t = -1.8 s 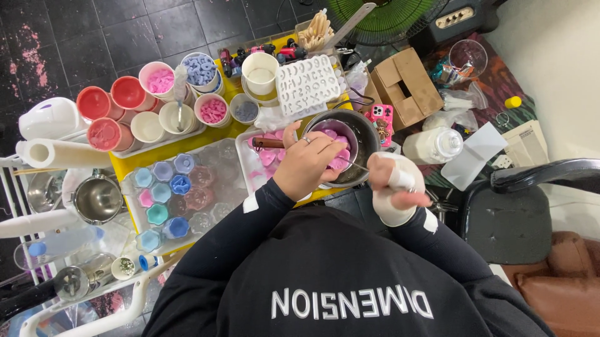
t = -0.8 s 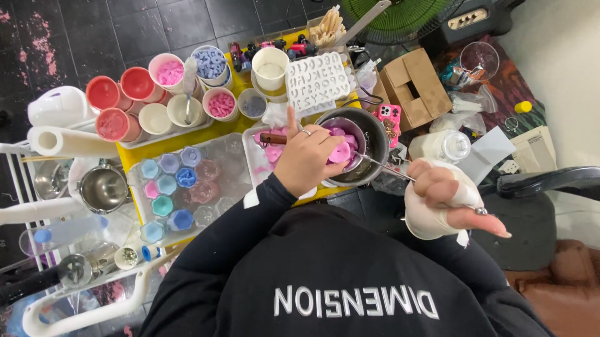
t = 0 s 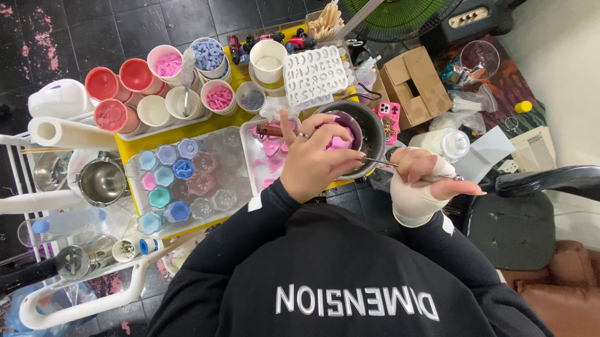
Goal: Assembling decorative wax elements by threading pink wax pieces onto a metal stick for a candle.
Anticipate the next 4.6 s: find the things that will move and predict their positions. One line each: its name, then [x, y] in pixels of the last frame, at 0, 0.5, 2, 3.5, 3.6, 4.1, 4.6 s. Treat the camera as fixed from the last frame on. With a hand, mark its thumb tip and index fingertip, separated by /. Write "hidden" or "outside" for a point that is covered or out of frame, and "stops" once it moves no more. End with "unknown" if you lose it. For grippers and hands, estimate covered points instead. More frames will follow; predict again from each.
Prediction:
thin metal stick: [401, 167] [402, 164] [398, 140] [402, 138] [400, 138] [401, 141] [402, 143]
left hand: [359, 163]/[360, 158] [348, 156]/[342, 152] [324, 153]/[317, 90] [329, 202]/[333, 150] [328, 200]/[330, 149] [325, 195]/[316, 163] [237, 161]/[271, 150]
right hand: [478, 199]/[417, 181] [484, 194]/[419, 182] [469, 162]/[414, 159] [480, 149]/[422, 151] [482, 147]/[422, 150] [480, 152]/[423, 154] [487, 158]/[425, 157]

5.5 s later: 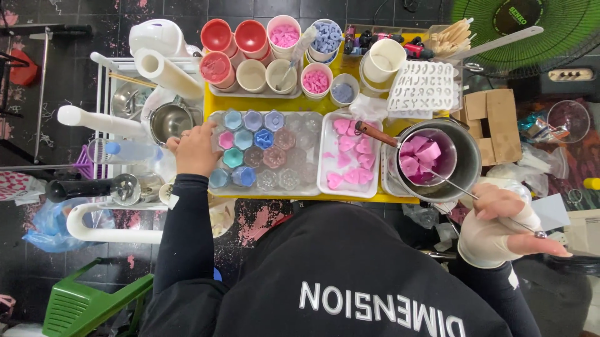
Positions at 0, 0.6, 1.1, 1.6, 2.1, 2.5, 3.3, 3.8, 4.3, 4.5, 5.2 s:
thin metal stick: [476, 198] [476, 199] [475, 199] [473, 197] [474, 199] [475, 196] [465, 212] [425, 214] [405, 225] [405, 220] [421, 203]
small clear mold with pink wax: [226, 139] [227, 140] [225, 141] [222, 141] [222, 143] [215, 140] [361, 179] [381, 186] [374, 189] [373, 192] [381, 193]
left hand: [224, 154]/[215, 126] [224, 155]/[225, 135] [222, 156]/[223, 134] [220, 155]/[222, 134] [219, 158]/[221, 137] [216, 154]/[210, 133] [361, 194]/[363, 159] [370, 192]/[374, 175] [368, 196]/[370, 178] [367, 197]/[368, 179] [370, 199]/[374, 181]
right hand: [561, 260]/[483, 225] [558, 256]/[484, 225] [556, 253]/[482, 224] [553, 252]/[481, 226] [555, 252]/[481, 223] [555, 245]/[481, 221] [589, 268]/[476, 241] [518, 258]/[430, 242] [470, 288]/[406, 250] [473, 268]/[408, 245] [522, 233]/[439, 224]

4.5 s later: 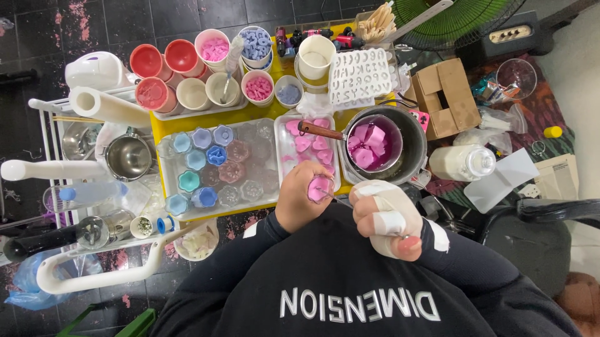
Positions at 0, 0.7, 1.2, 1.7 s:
thin metal stick: [356, 210] [377, 189] [378, 182] [379, 169]
right hand: [420, 245]/[368, 232] [469, 199]/[399, 204] [412, 168]/[386, 190] [466, 153]/[404, 173]

